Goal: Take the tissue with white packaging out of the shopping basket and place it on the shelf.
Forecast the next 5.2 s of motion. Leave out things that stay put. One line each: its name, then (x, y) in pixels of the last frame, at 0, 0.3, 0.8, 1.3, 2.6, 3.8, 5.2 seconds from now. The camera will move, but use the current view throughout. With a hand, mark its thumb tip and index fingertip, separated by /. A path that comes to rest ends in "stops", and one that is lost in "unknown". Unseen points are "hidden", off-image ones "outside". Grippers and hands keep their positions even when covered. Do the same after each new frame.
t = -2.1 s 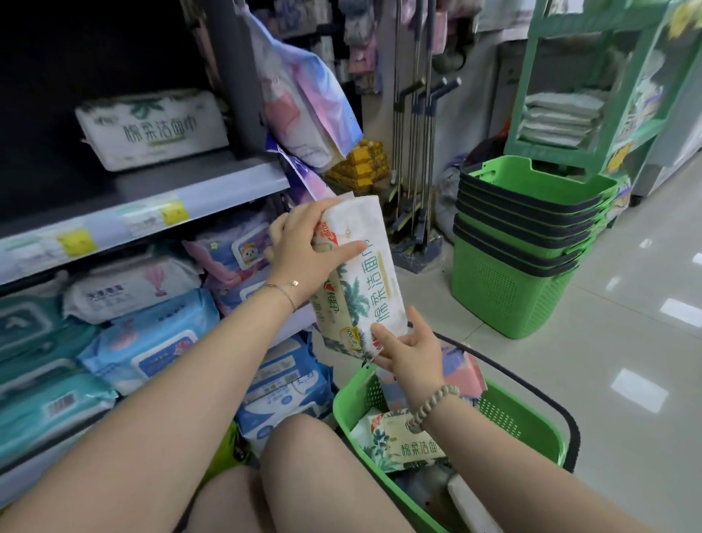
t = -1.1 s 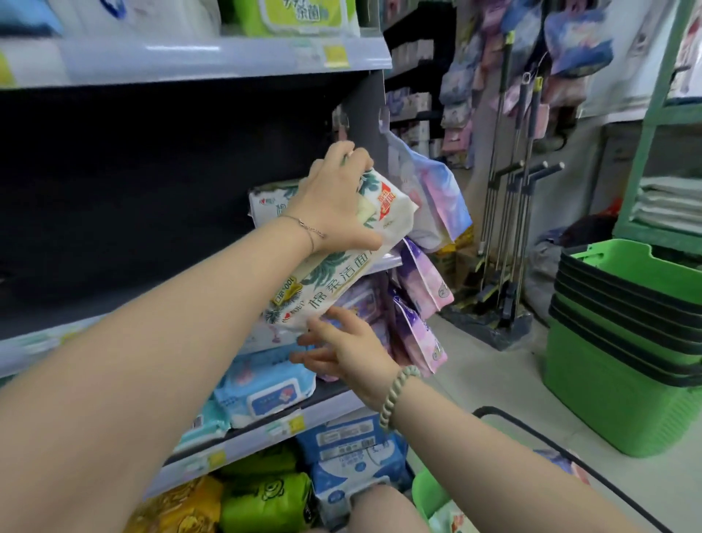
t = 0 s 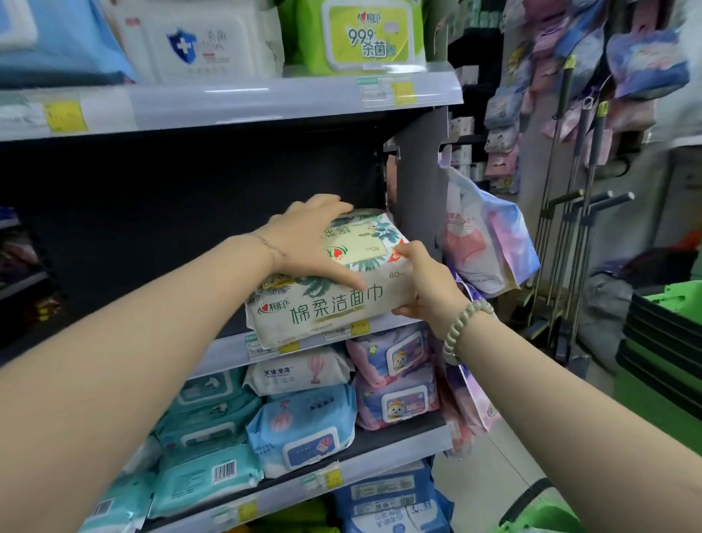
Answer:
white tissue pack with green leaf print: (332, 280) (330, 277) (327, 267) (335, 215) (341, 190) (335, 188) (335, 188)
left hand: (368, 288)/(355, 205) (304, 294)/(278, 230) (300, 288)/(267, 218) (312, 209)/(279, 206) (301, 215)/(304, 201) (378, 296)/(374, 283) outside
right hand: (397, 245)/(391, 264) (396, 231)/(391, 255) (398, 218)/(392, 243) (392, 173)/(386, 191) (356, 221)/(367, 189) (420, 273)/(427, 262) outside

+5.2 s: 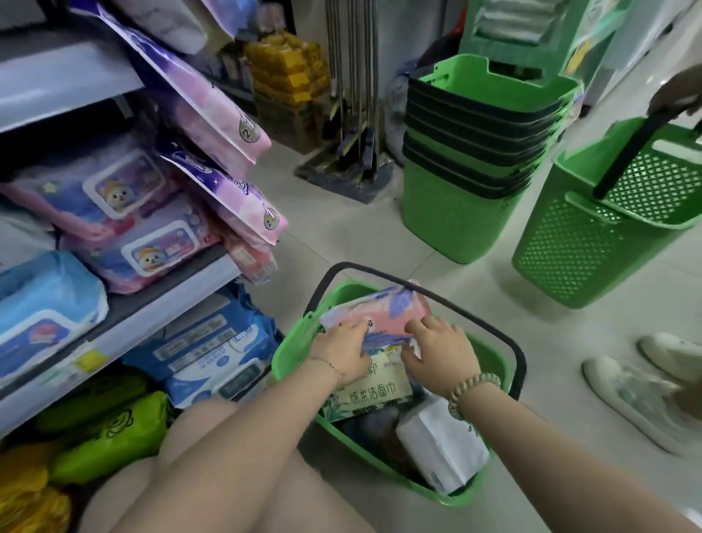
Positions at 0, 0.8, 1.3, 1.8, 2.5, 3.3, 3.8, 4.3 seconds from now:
white tissue pack with green leaf print: (370, 386) (371, 380) (371, 376) (374, 372) (342, 293) (191, 147) outside hidden
left hand: (367, 351)/(364, 337) (334, 368)/(329, 377) (344, 352)/(341, 371) (342, 340)/(335, 366) (276, 260)/(268, 294) (159, 220)/(148, 184) (27, 257)/(83, 191) outside
right hand: (404, 341)/(405, 328) (399, 372)/(413, 367) (396, 357)/(415, 366) (409, 340)/(433, 363) (392, 268)/(414, 286) (268, 95)/(294, 66) outside unknown

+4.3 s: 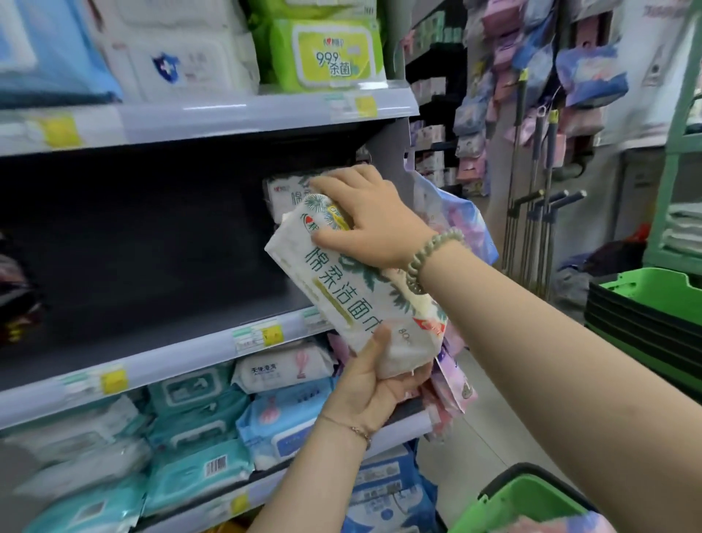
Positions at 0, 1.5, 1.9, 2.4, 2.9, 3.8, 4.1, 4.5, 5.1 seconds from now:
white tissue pack with green leaf print: (356, 286) (327, 257) (333, 251) (335, 249) (333, 246) stops
left hand: (403, 339)/(420, 325) (300, 276)/(290, 238) (302, 273)/(303, 236) (311, 272)/(303, 235) (312, 272)/(303, 240) (388, 293)/(380, 284) (460, 359)/(457, 344) (532, 448)/(527, 424) outside
right hand: (311, 231)/(307, 182) (321, 267)/(320, 224) (340, 262)/(334, 227) (343, 260)/(335, 230) (336, 261)/(332, 226) (389, 271)/(405, 265) (470, 355)/(483, 349) (547, 421)/(553, 410) outside

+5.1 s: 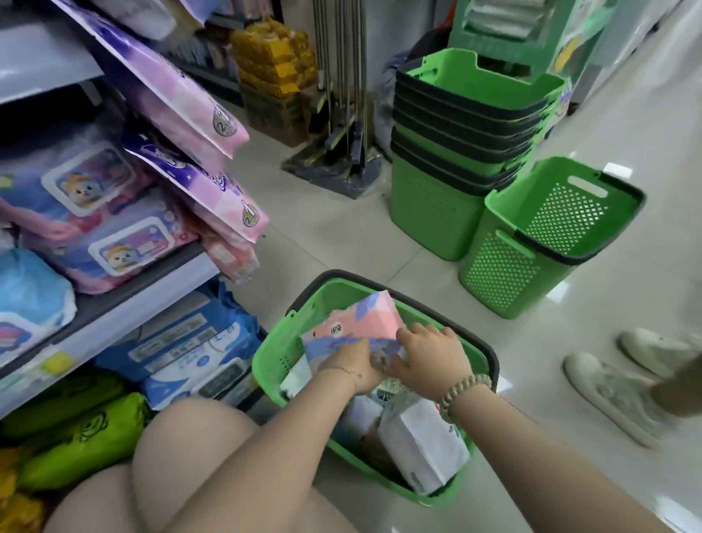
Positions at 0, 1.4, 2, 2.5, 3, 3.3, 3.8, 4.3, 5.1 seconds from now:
white tissue pack with green leaf print: (422, 442) (410, 398) (347, 352) (231, 245) outside outside outside outside outside
left hand: (380, 367)/(369, 358) (390, 373)/(402, 400) (338, 329)/(332, 348) (237, 274)/(187, 201) (45, 156)/outside outside outside unknown
right hand: (388, 349)/(399, 340) (381, 365)/(397, 381) (358, 326)/(370, 323) (309, 206)/(341, 172) (95, 78)/(142, 59) outside outside outside outside

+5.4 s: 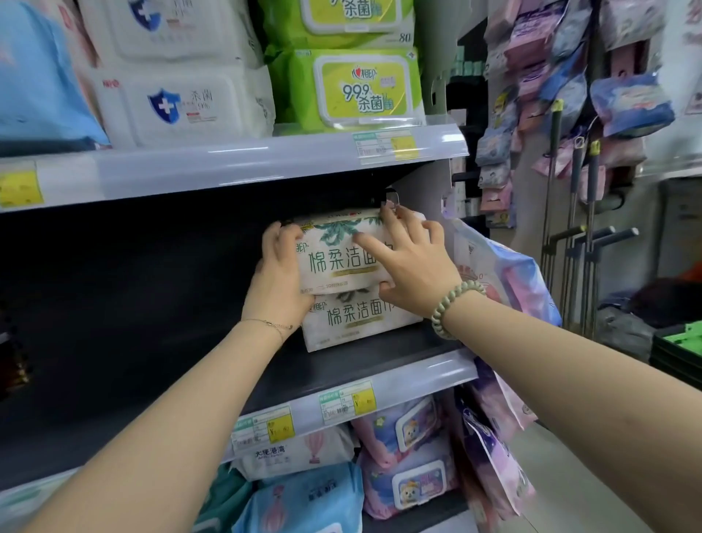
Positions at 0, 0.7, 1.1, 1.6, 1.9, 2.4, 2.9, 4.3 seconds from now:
left hand: (325, 291)/(302, 236) (321, 273)/(311, 233) (318, 284)/(312, 234) (355, 329)/(348, 297) (432, 388)/(424, 348) (574, 500)/(557, 453) outside outside
right hand: (391, 288)/(365, 239) (383, 268)/(352, 218) (382, 278)/(363, 234) (430, 297)/(432, 277) (491, 345)/(491, 322) (631, 479)/(618, 436) outside outside

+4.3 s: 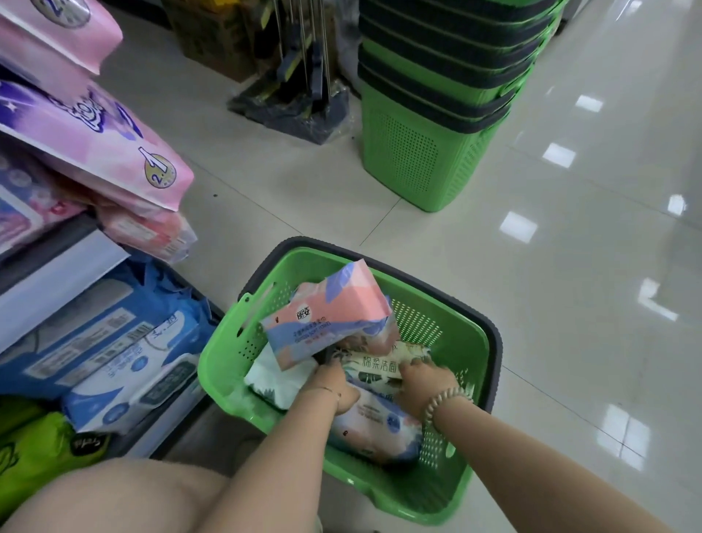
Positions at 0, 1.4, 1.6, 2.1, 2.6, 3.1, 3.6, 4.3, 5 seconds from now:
white tissue pack with green leaf print: (378, 368) (382, 370) (383, 368) (392, 376) (389, 391) (368, 387) (184, 443) hidden hidden
left hand: (353, 390)/(334, 359) (349, 376)/(345, 366) (353, 372)/(342, 364) (355, 347)/(328, 347) (340, 341)/(313, 335) (315, 336)/(280, 330) (176, 244)/(119, 265) unknown
right hand: (396, 389)/(401, 372) (377, 363)/(398, 372) (374, 361)/(395, 371) (387, 360)/(408, 367) (404, 371)/(431, 368) (413, 352)/(442, 350) (356, 271)/(392, 262) unknown

